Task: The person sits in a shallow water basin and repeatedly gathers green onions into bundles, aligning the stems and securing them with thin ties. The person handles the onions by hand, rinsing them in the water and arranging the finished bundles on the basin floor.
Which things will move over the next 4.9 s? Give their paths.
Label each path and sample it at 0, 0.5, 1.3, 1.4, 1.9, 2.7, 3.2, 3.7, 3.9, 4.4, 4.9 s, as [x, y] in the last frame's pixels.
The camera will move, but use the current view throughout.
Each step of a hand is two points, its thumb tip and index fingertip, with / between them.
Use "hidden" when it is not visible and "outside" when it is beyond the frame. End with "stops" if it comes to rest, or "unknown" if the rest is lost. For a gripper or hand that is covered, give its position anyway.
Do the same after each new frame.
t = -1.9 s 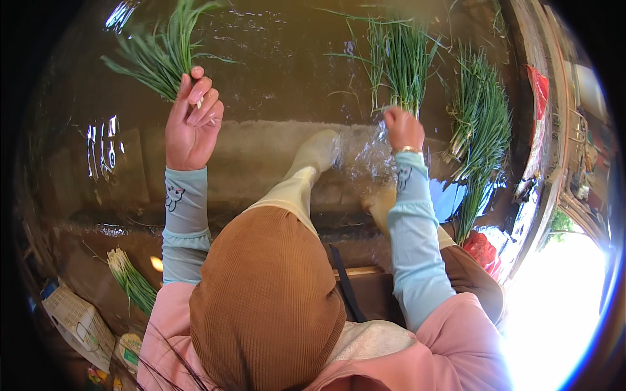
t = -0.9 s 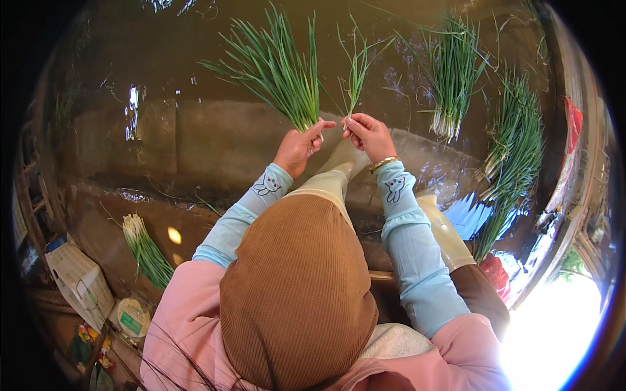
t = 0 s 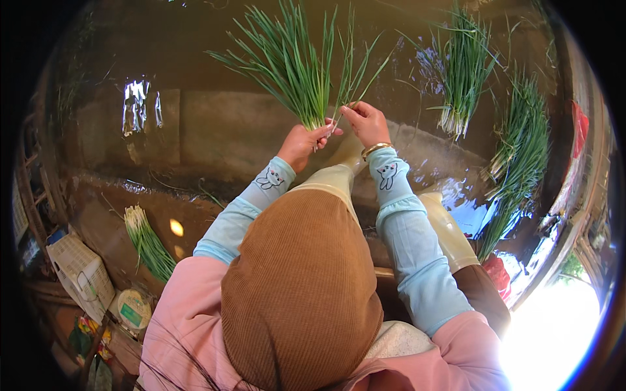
large fanned bunch of green onions: [298, 76] [302, 76] [292, 74] [283, 68] [279, 70] [239, 62] [262, 74] [207, 71] [245, 96] [282, 93] [280, 96]
left hand: [332, 124]/[334, 124] [331, 123]/[334, 125] [317, 114]/[323, 114] [308, 104]/[315, 103] [305, 107]/[312, 106] [264, 89]/[271, 85] [289, 108]/[296, 108] [233, 104]/[246, 89] [289, 135]/[296, 127] [330, 133]/[337, 137] [321, 140]/[326, 144]
right hand: [343, 108]/[345, 115] [362, 65]/[364, 68] [412, 34]/[411, 39] [417, 53]/[412, 57] [341, 91]/[345, 91] [364, 98]/[365, 94] [322, 91]/[318, 90] [355, 96]/[357, 93] [342, 84]/[344, 85] [343, 77]/[339, 80] [371, 61]/[366, 53]

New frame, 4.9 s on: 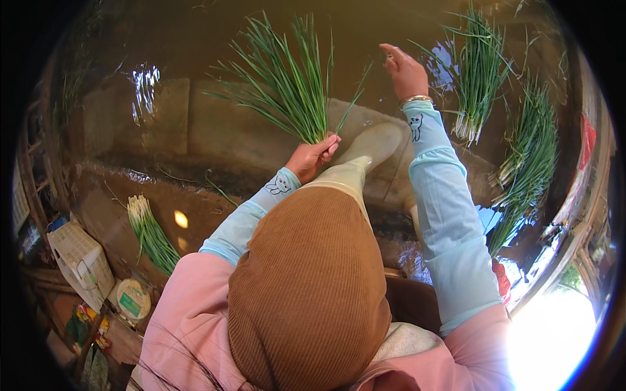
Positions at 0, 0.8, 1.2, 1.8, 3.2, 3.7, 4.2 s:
large fanned bunch of green onions: [293, 90] [298, 77] [266, 20] [312, 52] [314, 59] [313, 71] [314, 76]
straight bunch of green onions: [478, 83] [478, 83] [478, 83] [481, 68] [502, 72] stops
left hand: [333, 136]/[338, 141] [333, 141]/[334, 147] [293, 47]/[309, 44] [335, 95]/[345, 94] [348, 112]/[357, 114] [348, 125]/[356, 129] [345, 127]/[351, 131]
right hand: [388, 60]/[383, 51] [486, 119]/[484, 111] [466, 131]/[467, 132] [458, 116]/[459, 119] [403, 111]/[415, 115] [367, 111]/[362, 122] [352, 132]/[362, 138]

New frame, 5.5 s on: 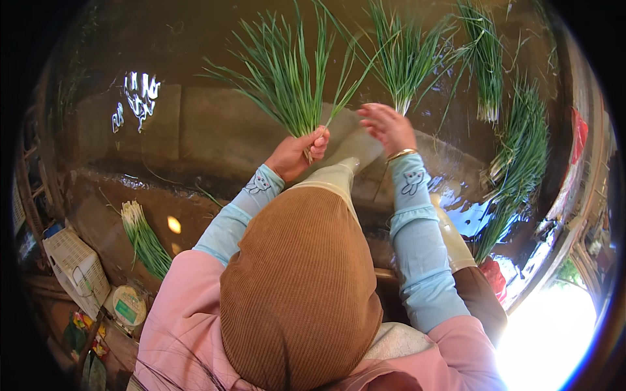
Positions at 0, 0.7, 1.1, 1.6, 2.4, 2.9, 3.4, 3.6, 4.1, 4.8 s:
large fanned bunch of green onions: [290, 83] [285, 85] [290, 86] [291, 81] [286, 74] [296, 76] [293, 79] [290, 78] [269, 70] [274, 72]
left hand: [319, 128]/[326, 137] [319, 129]/[324, 129] [321, 130]/[327, 131] [322, 128]/[327, 132] [323, 116]/[331, 113] [334, 123]/[338, 122] [327, 123]/[332, 130] [322, 119]/[329, 125] [296, 103]/[307, 98] [312, 118]/[318, 118]
right hand: [376, 106]/[368, 104] [363, 113]/[363, 116] [341, 117]/[341, 107] [344, 118]/[349, 117] [382, 90]/[389, 94] [352, 102]/[364, 94] [332, 110]/[340, 109] [334, 118]/[339, 116] [395, 83]/[393, 83] [328, 124]/[335, 128]

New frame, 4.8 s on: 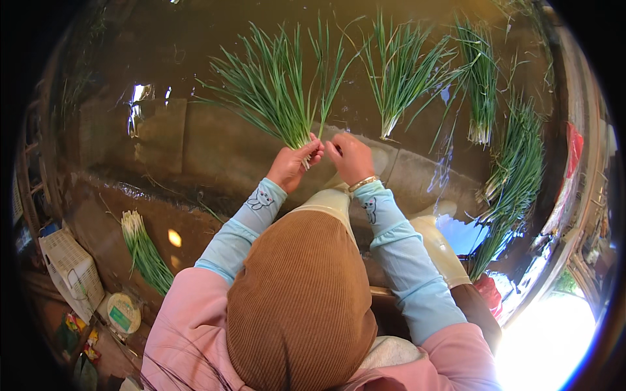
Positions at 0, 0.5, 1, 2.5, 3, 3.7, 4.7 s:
large fanned bunch of green onions: [279, 94] [278, 102] [277, 102] [265, 96] [301, 100] [289, 102] [284, 95]
left hand: [315, 141]/[320, 140] [310, 149]/[316, 152] [306, 146]/[313, 148] [292, 131]/[303, 124] [330, 147]/[336, 147] [321, 151]/[324, 145] [313, 140]/[320, 138]
right hand: [330, 147]/[336, 150] [356, 58]/[350, 62] [426, 82]/[419, 83] [403, 125]/[410, 131] [342, 134]/[349, 136] [347, 122]/[349, 125] [364, 157]/[366, 158]

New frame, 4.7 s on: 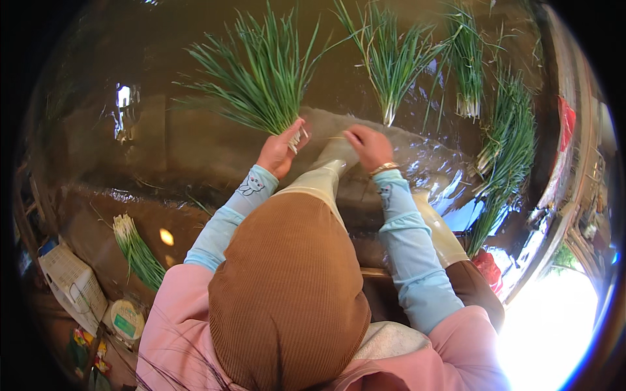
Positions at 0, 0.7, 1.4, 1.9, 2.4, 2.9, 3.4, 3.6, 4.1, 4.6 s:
large fanned bunch of green onions: [262, 80] [236, 67] [260, 86] [254, 91] [258, 91] [252, 95] [251, 98] [250, 100] [251, 106] [261, 105]
left hand: [295, 123]/[302, 120] [264, 100]/[273, 98] [290, 131]/[296, 133] [287, 135]/[295, 139] [284, 136]/[292, 140] [277, 140]/[286, 145] [278, 143]/[286, 151] [275, 144]/[283, 155] [273, 147]/[282, 158] [280, 154]/[287, 163]
right hand: [348, 136]/[351, 137] [383, 93]/[390, 96] [338, 104]/[336, 103] [299, 43]/[303, 41] [344, 62]/[340, 68] [459, 48]/[457, 53] [284, 68]/[279, 64] [276, 67]/[275, 64] [292, 63]/[295, 58] [407, 24]/[405, 22]

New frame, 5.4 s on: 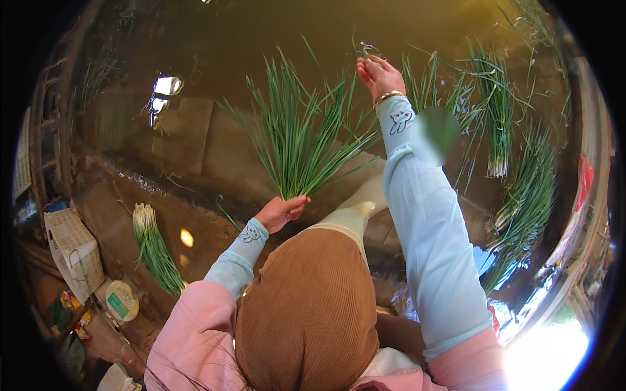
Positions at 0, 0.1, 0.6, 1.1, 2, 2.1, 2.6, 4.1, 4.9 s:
large fanned bunch of green onions: [295, 141] [295, 137] [296, 142] [296, 146] [296, 156] [295, 154] [272, 152] [309, 130] [314, 121]
left hand: [302, 196]/[309, 202] [302, 197]/[308, 204] [302, 202]/[306, 208] [300, 208]/[303, 214] [298, 211]/[299, 217] [298, 210]/[299, 217] [244, 193]/[245, 202] [337, 177]/[343, 177] [332, 180]/[343, 163]
right hand: [368, 59]/[366, 55] [372, 60]/[368, 57] [380, 61]/[372, 62] [372, 59]/[370, 56] [393, 52]/[396, 41] [409, 56]/[414, 44] [368, 115]/[374, 117] [351, 159]/[352, 165] [429, 178]/[429, 168]

